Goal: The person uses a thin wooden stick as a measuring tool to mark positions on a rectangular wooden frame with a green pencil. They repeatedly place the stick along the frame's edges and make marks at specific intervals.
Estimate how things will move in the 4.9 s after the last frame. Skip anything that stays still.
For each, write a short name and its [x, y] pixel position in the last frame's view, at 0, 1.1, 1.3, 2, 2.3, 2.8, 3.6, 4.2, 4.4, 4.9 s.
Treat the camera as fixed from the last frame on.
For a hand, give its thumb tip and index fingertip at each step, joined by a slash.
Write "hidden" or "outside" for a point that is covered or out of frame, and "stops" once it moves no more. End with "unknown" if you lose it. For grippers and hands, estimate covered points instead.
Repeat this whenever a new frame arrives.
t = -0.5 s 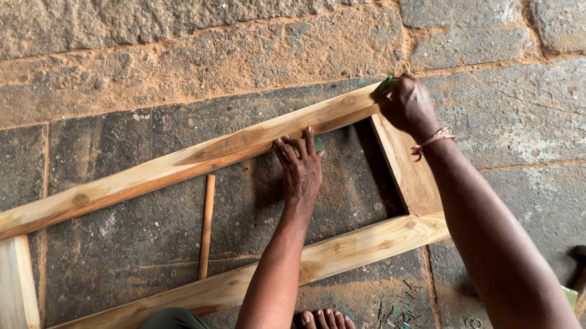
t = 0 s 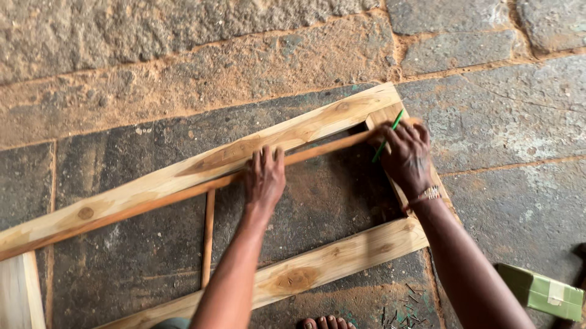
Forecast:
long thin wooden stick: [206, 186] [361, 101] [364, 101] [383, 136] [378, 139] [379, 141] [384, 148] stops
green pencil: [388, 135] hidden hidden [422, 213] [419, 214] [418, 214] [422, 217] [421, 217] [421, 216] [414, 123]
left hand: [274, 163]/[281, 145] [393, 171]/[378, 151] [395, 163]/[372, 153] [395, 159]/[375, 155] [392, 160]/[382, 160] [388, 160]/[379, 159] [396, 162]/[378, 152] [397, 168]/[380, 133] [404, 191]/[379, 136] [405, 190]/[372, 133]
right hand: [376, 142]/[379, 133] [415, 260]/[424, 253] [420, 255]/[427, 247] [405, 206]/[411, 197] [403, 208]/[411, 200] [404, 208]/[410, 200] [405, 209]/[413, 204] [405, 208]/[412, 204] [405, 211]/[412, 206] [401, 120]/[401, 110]

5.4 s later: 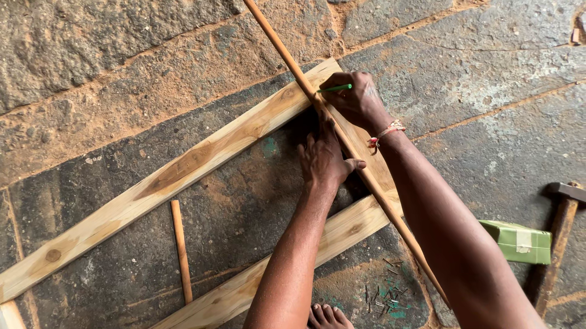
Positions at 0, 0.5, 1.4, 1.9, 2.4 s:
long thin wooden stick: [337, 130] [336, 130] [335, 128] [334, 124] [306, 84]
green pencil: [335, 89] [401, 176] [365, 124] [320, 63] [425, 249]
right hand: [323, 92]/[322, 88] [382, 179]/[379, 174] [357, 135]/[363, 143] [306, 69]/[315, 70] [403, 247]/[417, 233]

